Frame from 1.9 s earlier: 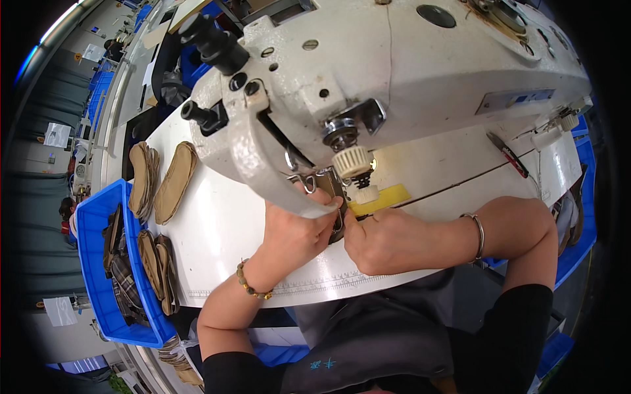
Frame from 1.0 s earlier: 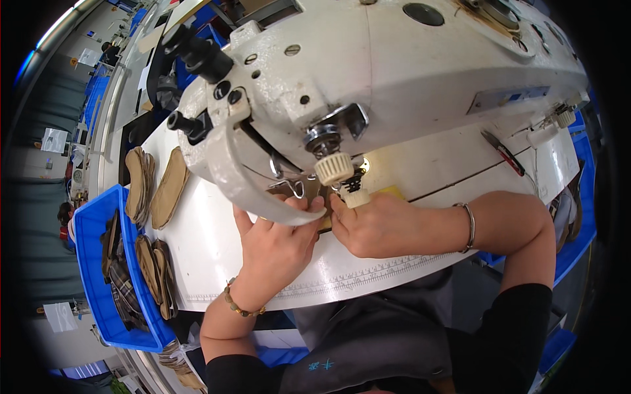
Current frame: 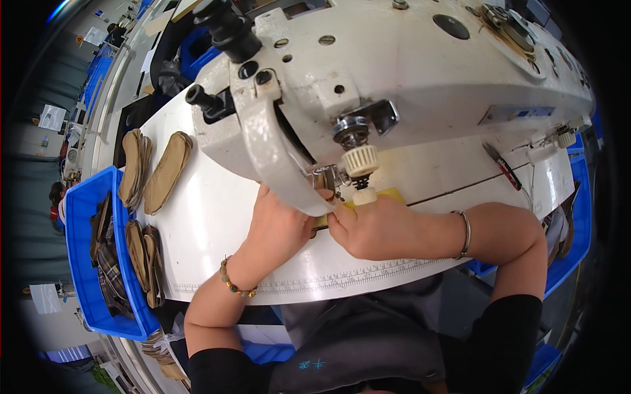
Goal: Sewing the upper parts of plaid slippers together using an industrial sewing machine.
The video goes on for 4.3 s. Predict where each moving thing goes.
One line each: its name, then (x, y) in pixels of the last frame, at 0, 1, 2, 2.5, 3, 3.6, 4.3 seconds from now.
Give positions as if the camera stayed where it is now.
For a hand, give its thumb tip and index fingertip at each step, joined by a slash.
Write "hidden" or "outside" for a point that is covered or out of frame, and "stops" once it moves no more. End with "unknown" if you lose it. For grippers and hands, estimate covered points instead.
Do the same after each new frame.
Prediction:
plaid slipper with tan sole: (320, 184) (297, 186) (301, 191) (241, 179) hidden hidden (251, 184)
left hand: (318, 206)/(323, 198) (311, 194)/(316, 187) (301, 205)/(306, 189) (311, 201)/(318, 183) (301, 200)/(309, 183) (303, 195)/(310, 179) (306, 198)/(317, 182)
right hand: (347, 231)/(351, 222) (345, 218)/(349, 216) (348, 212)/(348, 207) (353, 195)/(358, 193) (356, 211)/(362, 209) stops

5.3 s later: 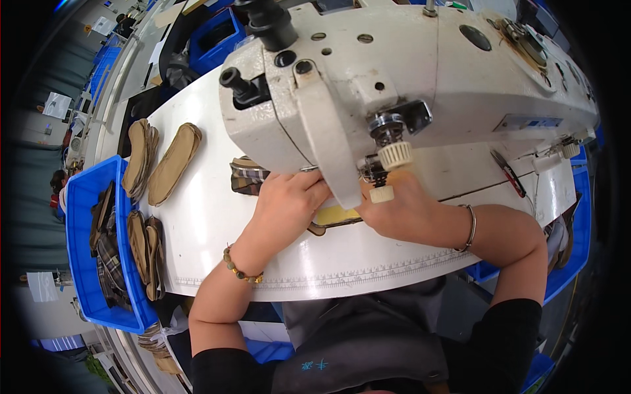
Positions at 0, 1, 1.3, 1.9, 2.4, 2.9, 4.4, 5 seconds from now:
plaid slipper with tan sole: (252, 177) (314, 231) (479, 221) hidden hidden hidden hidden hidden
tan fabric sole piece: (175, 164) (175, 164) (175, 164) (175, 164) (180, 155) (288, 242) (291, 236) (291, 236)
plaid slipper upper: (138, 246) (138, 246) (138, 246) (138, 246) (138, 246) (138, 246) (333, 325) (336, 308)
left hand: (326, 195)/(332, 183) (349, 265)/(358, 256) (335, 299)/(329, 286) (213, 199)/(211, 190) (191, 162)/(185, 163) (290, 235)/(281, 227) (281, 334)/(297, 347) (337, 317)/(333, 295)
right hand: (365, 206)/(373, 205) (353, 241)/(362, 247) (479, 281)/(471, 271) (394, 233)/(397, 230) (393, 231)/(396, 231) (326, 273)/(319, 245) (336, 336)/(327, 318) (330, 324)/(333, 300)

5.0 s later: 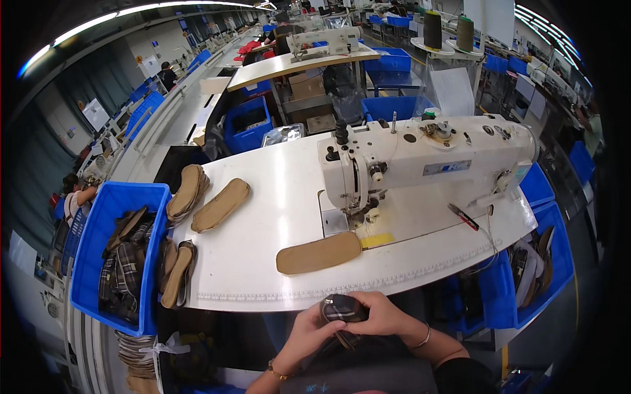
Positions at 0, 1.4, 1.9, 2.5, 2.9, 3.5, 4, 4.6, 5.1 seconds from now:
tan fabric sole piece: (318, 253) hidden (348, 242) (306, 226) (289, 229) stops
plaid slipper upper: (344, 315) (313, 260) (302, 258) (317, 258) (307, 256) (314, 260) (312, 257) stops
left hand: (344, 325)/(341, 310) (344, 235)/(338, 242) (338, 240)/(336, 239) (336, 236)/(335, 235) (343, 233)/(344, 232) (342, 238)/(342, 235) stops
right hand: (340, 327)/(341, 313) (343, 284)/(339, 261) (343, 280)/(335, 262) (356, 265)/(348, 252) (354, 261)/(356, 256) (361, 263)/(355, 253) stops

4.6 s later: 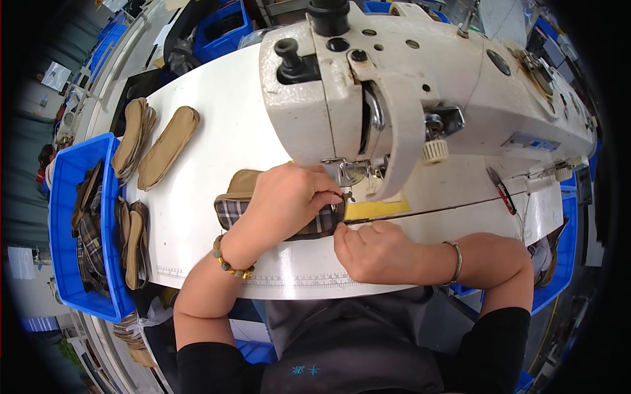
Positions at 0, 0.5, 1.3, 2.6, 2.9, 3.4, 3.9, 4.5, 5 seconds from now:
tan fabric sole piece: (246, 182) (249, 181) (328, 213) (311, 192) (241, 179) (236, 179) (234, 189) stops
plaid slipper upper: (286, 215) (284, 214) (277, 237) (257, 219) (273, 204) (270, 204) (274, 211) stops
left hand: (334, 197)/(333, 194) (335, 193)/(333, 191) (313, 216)/(320, 207) (293, 190)/(297, 187) (319, 187)/(323, 182) (321, 188)/(328, 181) (316, 186)/(322, 181) (322, 186)/(317, 177) (322, 185)/(316, 177)
right hand: (353, 241)/(346, 229) (356, 239)/(349, 225) (352, 254)/(341, 241) (358, 230)/(341, 215) (359, 232)/(343, 216) (357, 225)/(341, 208) (357, 229)/(344, 210) stops

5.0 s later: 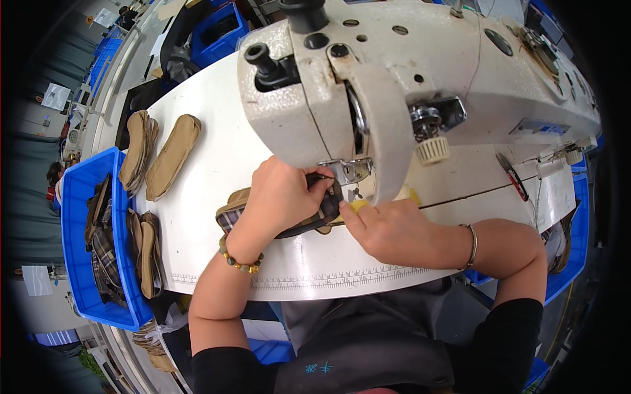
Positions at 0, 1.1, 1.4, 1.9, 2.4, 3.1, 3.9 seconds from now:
tan fabric sole piece: (240, 197) (247, 173) (245, 174) (243, 176) (248, 169) (246, 166) (242, 196)
plaid slipper upper: (284, 211) (281, 194) (281, 192) (280, 188) (274, 186) (272, 185) (290, 195)
left hand: (328, 183)/(321, 174) (314, 152)/(316, 146) (318, 154)/(321, 144) (317, 181)/(317, 166) (327, 180)/(331, 168) (325, 184)/(331, 170) (318, 171)/(315, 165)
right hand: (364, 228)/(350, 205) (365, 203)/(368, 202) (365, 205)/(369, 206) (366, 205)/(370, 204) (367, 194)/(373, 192) (370, 208)/(372, 205) (362, 209)/(367, 205)

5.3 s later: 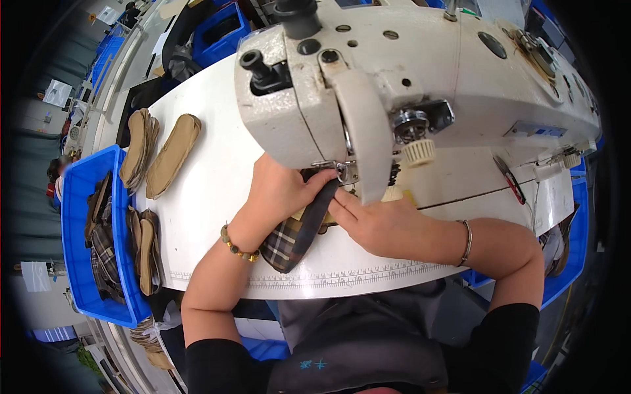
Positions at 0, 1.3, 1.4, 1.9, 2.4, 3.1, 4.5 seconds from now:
tan fabric sole piece: (323, 225) hidden hidden hidden hidden (349, 210) hidden
plaid slipper upper: (298, 227) (323, 235) (324, 237) (327, 239) (330, 221) (330, 207) (338, 189)
left hand: (330, 174)/(322, 153) (322, 204)/(332, 193) (322, 208)/(335, 194) unknown
right hand: (355, 222)/(342, 202) (354, 249)/(358, 232) (355, 246)/(358, 228) (362, 246)/(362, 226) (358, 234)/(363, 221) (360, 262)/(366, 249) (358, 238)/(364, 228)

